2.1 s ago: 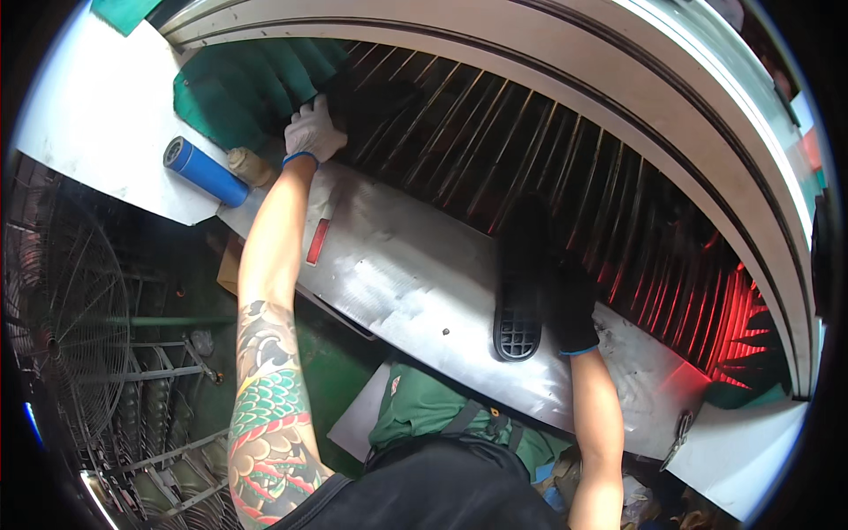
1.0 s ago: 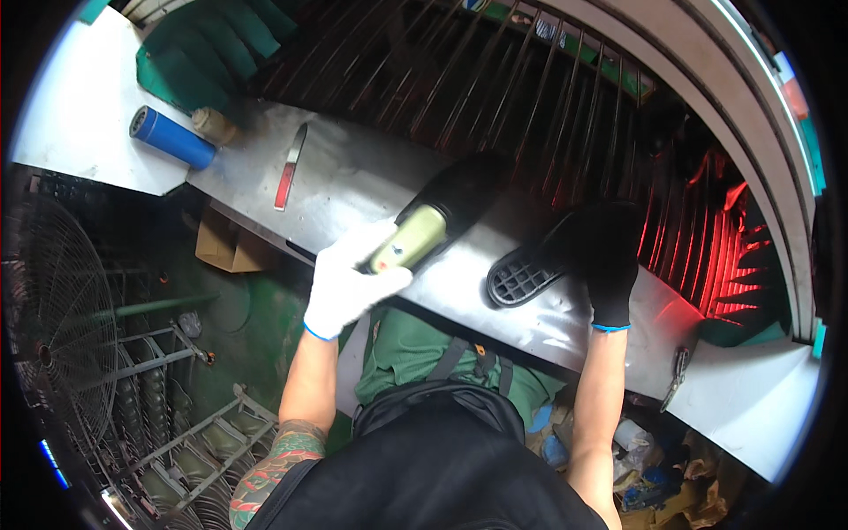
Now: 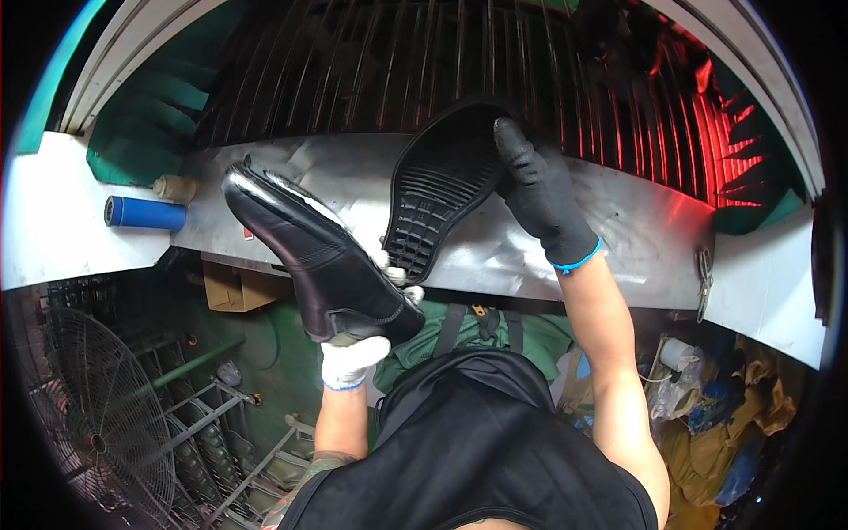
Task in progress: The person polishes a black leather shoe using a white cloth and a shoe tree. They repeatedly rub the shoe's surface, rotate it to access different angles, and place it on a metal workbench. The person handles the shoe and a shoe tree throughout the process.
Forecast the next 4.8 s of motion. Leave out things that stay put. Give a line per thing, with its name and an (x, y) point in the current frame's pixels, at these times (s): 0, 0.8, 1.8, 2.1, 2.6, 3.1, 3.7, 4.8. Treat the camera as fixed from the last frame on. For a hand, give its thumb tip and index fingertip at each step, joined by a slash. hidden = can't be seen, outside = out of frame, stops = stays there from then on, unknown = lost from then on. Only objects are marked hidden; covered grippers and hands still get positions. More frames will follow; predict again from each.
black leather shoe on green last: (322, 261) (428, 252) (424, 254) (398, 249) (381, 253) (386, 247) (453, 249) (445, 275)
black rubber sole: (444, 185) (452, 160) (445, 165) (441, 179) (417, 220) (423, 211) (428, 239) (420, 252)
left hand: (355, 316)/(368, 261) (430, 318)/(372, 260) (427, 319)/(367, 261) (423, 343)/(369, 270) (409, 351)/(395, 270) (421, 332)/(391, 270) (383, 326)/(386, 302) (433, 283)/(414, 226)
right hand: (498, 121)/(471, 131) (473, 272)/(467, 136) (467, 282)/(448, 146) (442, 278)/(401, 126) (404, 264)/(393, 146) (420, 278)/(434, 178) (451, 269)/(445, 207) (449, 297)/(442, 215)

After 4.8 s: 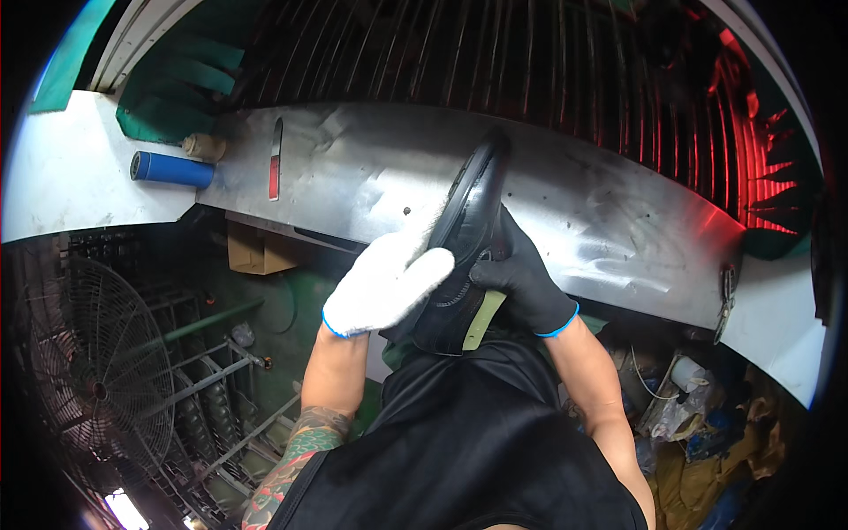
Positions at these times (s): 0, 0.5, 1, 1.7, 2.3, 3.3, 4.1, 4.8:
black leather shoe on green last: (466, 252) (447, 233) (467, 220) (467, 156) (481, 157) (481, 151) (427, 297) (357, 251)
black rubber sole: (444, 225) (417, 198) (423, 205) (416, 181) (433, 175) (439, 172) (353, 311) (300, 267)
left hand: (453, 258)/(441, 199) (411, 208)/(399, 152) (441, 268)/(368, 189) (430, 140)/(407, 54) (435, 105)/(424, 45) (421, 94)/(425, 48) (336, 308)/(372, 239) (271, 297)/(290, 220)
right hand: (468, 274)/(471, 192) (432, 293)/(476, 184) (525, 197)/(512, 165) (448, 185)/(505, 72) (463, 175)/(516, 87) (465, 169)/(503, 92) (434, 306)/(425, 218) (395, 268)/(361, 184)

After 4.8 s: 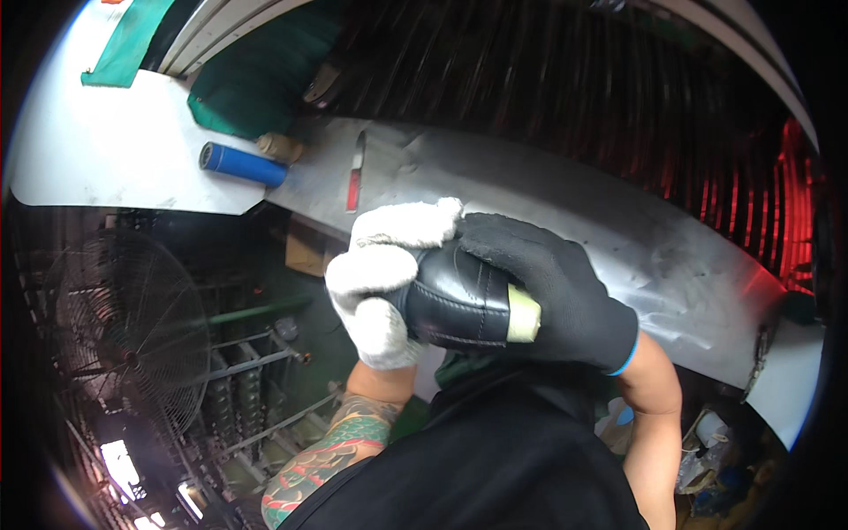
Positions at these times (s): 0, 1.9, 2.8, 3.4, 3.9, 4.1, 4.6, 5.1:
black leather shoe on green last: (457, 299) (521, 224) (478, 251) (485, 251) (570, 254) (522, 274) (511, 290) (538, 272)
black rubber sole: (400, 307) hidden (503, 266) (514, 263) (536, 255) (505, 219) (502, 240) (507, 200)
left hand: (375, 338)/(399, 264) (479, 307)/(459, 265) (478, 320)/(428, 268) (502, 322)/(437, 269) (506, 297)/(506, 264) (469, 228)/(506, 189) (454, 250)/(495, 231) (497, 300)/(517, 179)
right hand: (480, 311)/(465, 235) (508, 305)/(479, 260) (531, 223)/(521, 246) (519, 241)/(522, 249) (568, 319)/(582, 250) (564, 354)/(569, 260) (576, 360)/(558, 267) (595, 359)/(585, 257)

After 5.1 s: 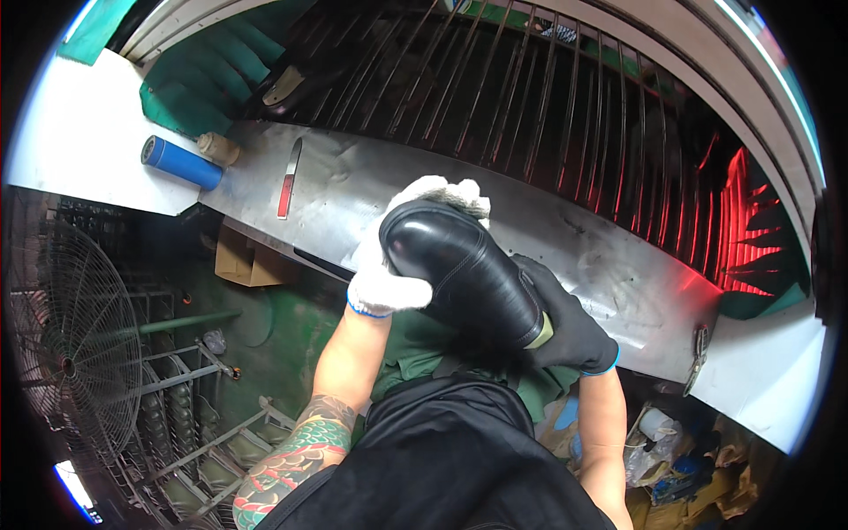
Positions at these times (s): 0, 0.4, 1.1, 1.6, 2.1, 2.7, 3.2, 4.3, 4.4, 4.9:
black leather shoe on green last: (466, 276) (477, 271) (472, 282) (519, 144) (516, 37) outside hidden hidden hidden hidden
black rubber sole: (437, 207) (437, 279) (435, 290) (491, 156) hidden hidden hidden hidden hidden hidden
second black leather shoe on green last: (302, 77) (302, 77) (302, 77) (302, 77) (302, 77) (302, 77) (302, 77) (302, 77) (302, 77) (416, 203)
second black rubber sole: hidden hidden hidden hidden hidden hidden hidden (521, 219) (521, 221) (536, 249)
left hand: (426, 299)/(449, 186) (421, 183)/(430, 165) (426, 232)/(421, 237) (407, 251)/(406, 249) (419, 264)/(415, 256) (420, 260)/(408, 246) (428, 232)/(415, 241) (316, 109)/(310, 75) (318, 109)/(312, 74) (384, 240)/(370, 200)
right hand: (526, 361)/(512, 264) (506, 354)/(491, 282) (487, 349)/(473, 304) (548, 182)/(537, 157) (521, 48)/(506, 27) outside (571, 137)/(555, 114) (532, 180)/(535, 156) (534, 181)/(537, 158) (578, 200)/(580, 174)

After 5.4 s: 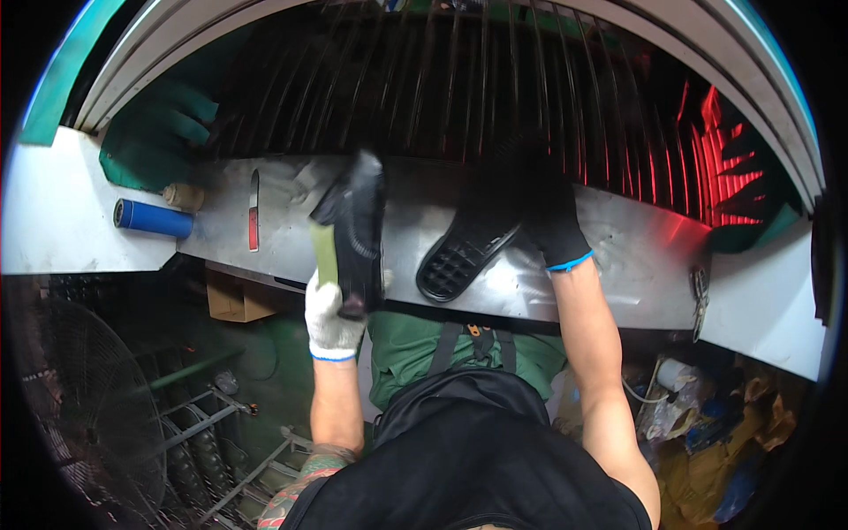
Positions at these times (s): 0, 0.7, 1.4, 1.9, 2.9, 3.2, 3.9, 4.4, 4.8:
second black leather shoe on green last: (352, 236) (424, 284) (455, 278) (452, 277) (393, 267) (387, 265) (403, 248) (456, 279) (445, 294)
second black rubber sole: (477, 232) (501, 213) (492, 203) (487, 203) (434, 229) (424, 238) (459, 222) (432, 264) (424, 280)
left hand: (340, 292)/(355, 238) (431, 348)/(377, 283) (434, 333)/(404, 283) (433, 334)/(400, 281) (414, 370)/(378, 284) (404, 353)/(375, 277) (401, 338)/(356, 277) (405, 302)/(404, 272) (440, 308)/(419, 252)
right hand: (517, 173)/(517, 145) (510, 248)/(512, 156) (497, 296)/(502, 183) (494, 296)/(492, 185) (423, 290)/(411, 174) (416, 302)/(416, 195) (428, 277)/(462, 181) (443, 301)/(451, 232) (435, 325)/(446, 233)

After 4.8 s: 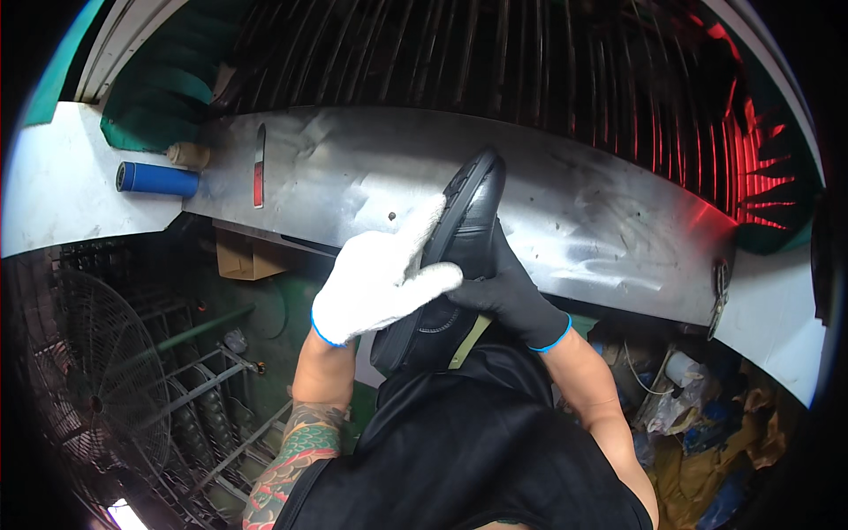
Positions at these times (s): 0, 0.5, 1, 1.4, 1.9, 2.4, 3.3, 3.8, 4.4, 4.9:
second black leather shoe on green last: (457, 258) (459, 252) (421, 225) (498, 189) (455, 158) (460, 153) (419, 227) (394, 330) (424, 201) (476, 216)
second black rubber sole: (435, 241) (436, 217) (383, 192) (457, 180) (369, 169) (398, 168) (345, 208) (344, 320) (374, 191) (443, 210)
left hand: (451, 274)/(431, 211) (433, 239)/(420, 186) (411, 285)/(271, 174) (429, 261)/(391, 188) (306, 127)/(318, 89) (355, 98)/(374, 55) (373, 254)/(345, 97) (321, 390)/(327, 328) (355, 236)/(347, 159) (424, 245)/(425, 223)
right hand: (444, 293)/(462, 192) (438, 281)/(477, 175) (483, 201)/(447, 198) (522, 149)/(522, 123) (430, 189)/(476, 79) (435, 180)/(473, 83) (405, 287)/(419, 169) (410, 325)/(379, 274) (440, 225)/(411, 188) (466, 287)/(438, 294)

